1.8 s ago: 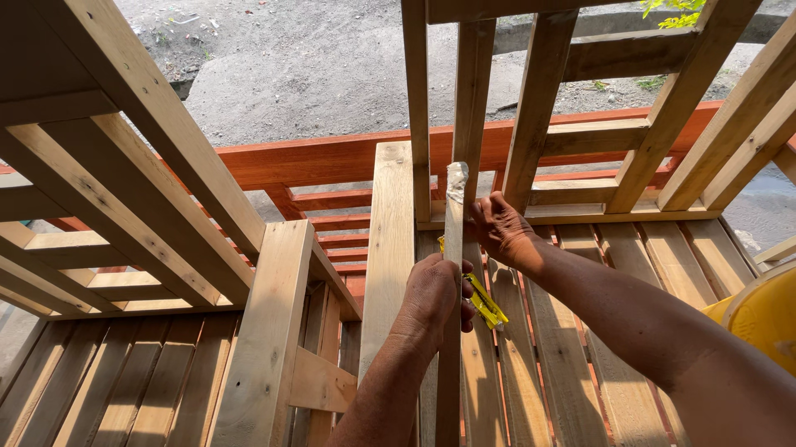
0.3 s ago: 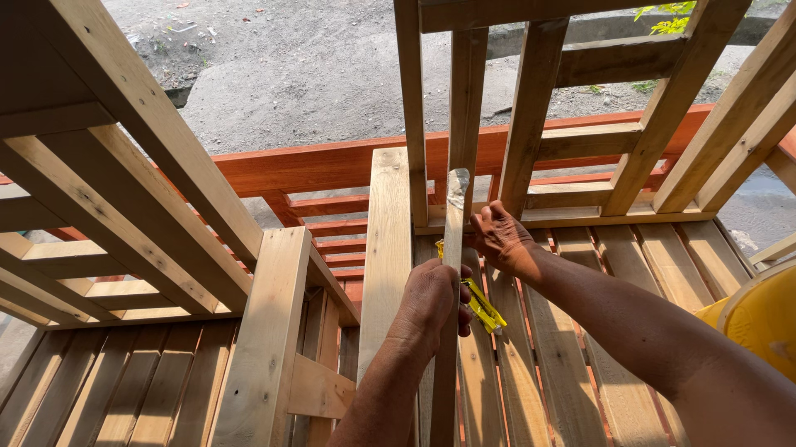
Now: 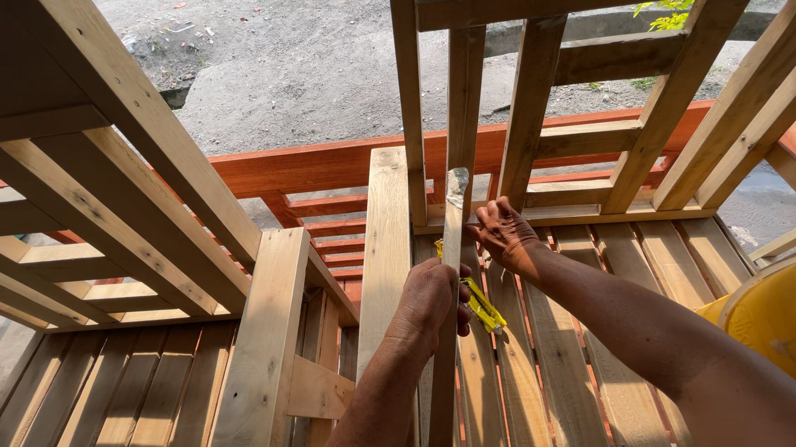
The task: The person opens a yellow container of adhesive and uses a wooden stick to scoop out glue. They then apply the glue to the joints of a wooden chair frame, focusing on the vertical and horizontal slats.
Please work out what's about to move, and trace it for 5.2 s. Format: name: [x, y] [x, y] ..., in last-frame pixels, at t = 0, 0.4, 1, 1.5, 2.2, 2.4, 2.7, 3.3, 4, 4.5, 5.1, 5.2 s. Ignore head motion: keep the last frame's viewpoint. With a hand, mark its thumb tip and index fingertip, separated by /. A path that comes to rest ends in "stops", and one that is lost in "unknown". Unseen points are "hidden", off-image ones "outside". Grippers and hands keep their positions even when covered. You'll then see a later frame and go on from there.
wooden stick with glue on its tip: [450, 283] [450, 283] [450, 284] [450, 283] [451, 284] [452, 284] [452, 282] [458, 282] [480, 290] [482, 290] [490, 295] [487, 295]
left hand: [449, 280]/[467, 275] [449, 280]/[468, 274] [449, 282]/[468, 274] [450, 281]/[468, 275] [451, 284]/[469, 279] [451, 285]/[469, 280] [449, 288]/[468, 284] [457, 291]/[477, 289] [477, 298]/[495, 301] [480, 298]/[496, 301] [487, 303]/[504, 307] [486, 305]/[502, 305]
right hand: [488, 230]/[469, 221] [493, 230]/[473, 217] [490, 237]/[471, 222] [479, 235]/[460, 226] [525, 256]/[510, 249] [519, 262]/[501, 241] [512, 268]/[495, 252] [597, 247]/[594, 223] [597, 257]/[594, 256] [585, 241]/[588, 235] [587, 248]/[587, 253] [586, 250]/[586, 255]

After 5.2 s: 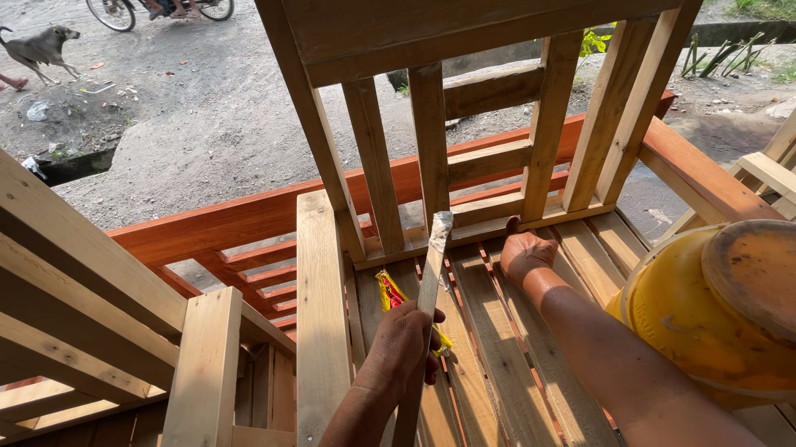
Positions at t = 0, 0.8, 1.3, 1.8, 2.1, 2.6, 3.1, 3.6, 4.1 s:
wooden stick with glue on its tip: [424, 313] [450, 306] [446, 299] [441, 295] [444, 297] [444, 295] [439, 295] [434, 292] [432, 292]
left hand: [423, 323]/[440, 320] [448, 308]/[463, 307] [442, 305]/[457, 305] [438, 301]/[455, 302] [439, 304]/[456, 304] [439, 303]/[456, 304] [436, 302]/[453, 301] [430, 301]/[447, 299] [428, 300]/[445, 298]
right hand: [518, 253]/[519, 257] [530, 238]/[538, 217] [509, 233]/[527, 211] [508, 235]/[519, 222] [498, 231]/[499, 231] [511, 230]/[513, 224] [494, 239]/[495, 231] [464, 267]/[446, 264] [453, 272]/[438, 272]

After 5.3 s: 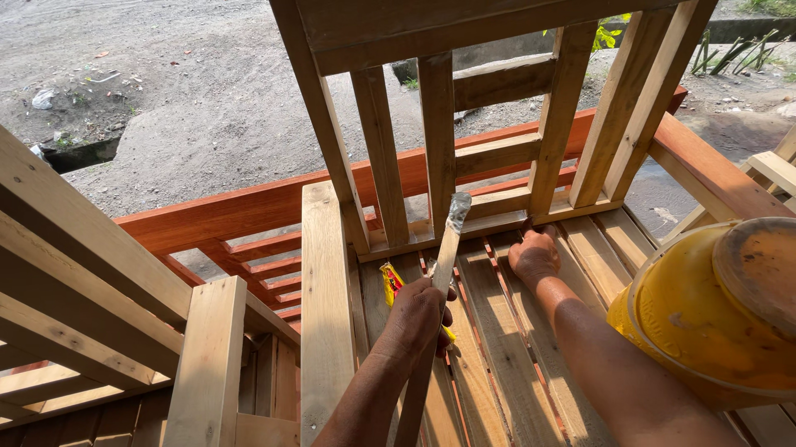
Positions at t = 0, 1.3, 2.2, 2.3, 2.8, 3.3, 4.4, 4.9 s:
right hand: [518, 244]/[526, 240] [528, 237]/[554, 213] [528, 238]/[536, 230] [524, 241]/[530, 235] [520, 244]/[529, 232] [514, 246]/[522, 242] [506, 245]/[514, 247] [511, 256]/[521, 252]

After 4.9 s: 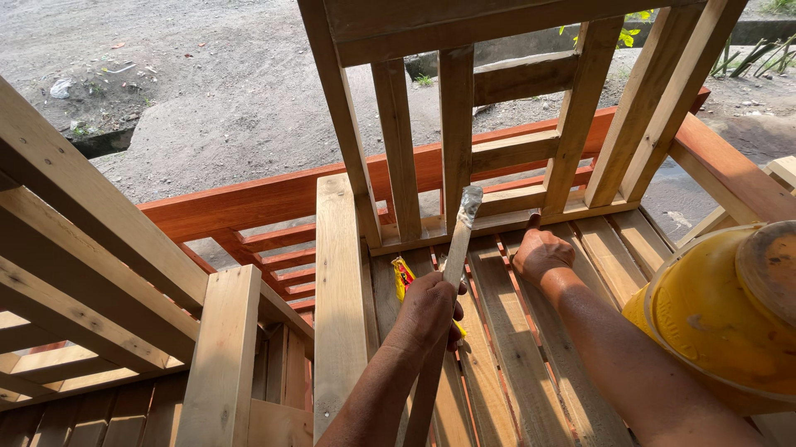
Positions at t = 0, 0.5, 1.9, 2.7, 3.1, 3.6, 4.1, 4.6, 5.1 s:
wooden stick with glue on its tip: [450, 284] [451, 284] [449, 284] [427, 296] [419, 306] [409, 303] [401, 295] stops
left hand: [446, 292]/[460, 292] [445, 291]/[462, 292] [444, 292]/[460, 291] [428, 301]/[442, 305] [421, 311]/[433, 317] [410, 304]/[421, 311] [402, 297]/[411, 303] stops
right hand: [524, 256]/[533, 252] [539, 260]/[541, 247] [530, 246]/[539, 240] [473, 235]/[462, 215] [459, 231]/[440, 211] [451, 246]/[437, 225] [438, 251]/[407, 240] [435, 260]/[415, 247] [437, 258]/[409, 239]

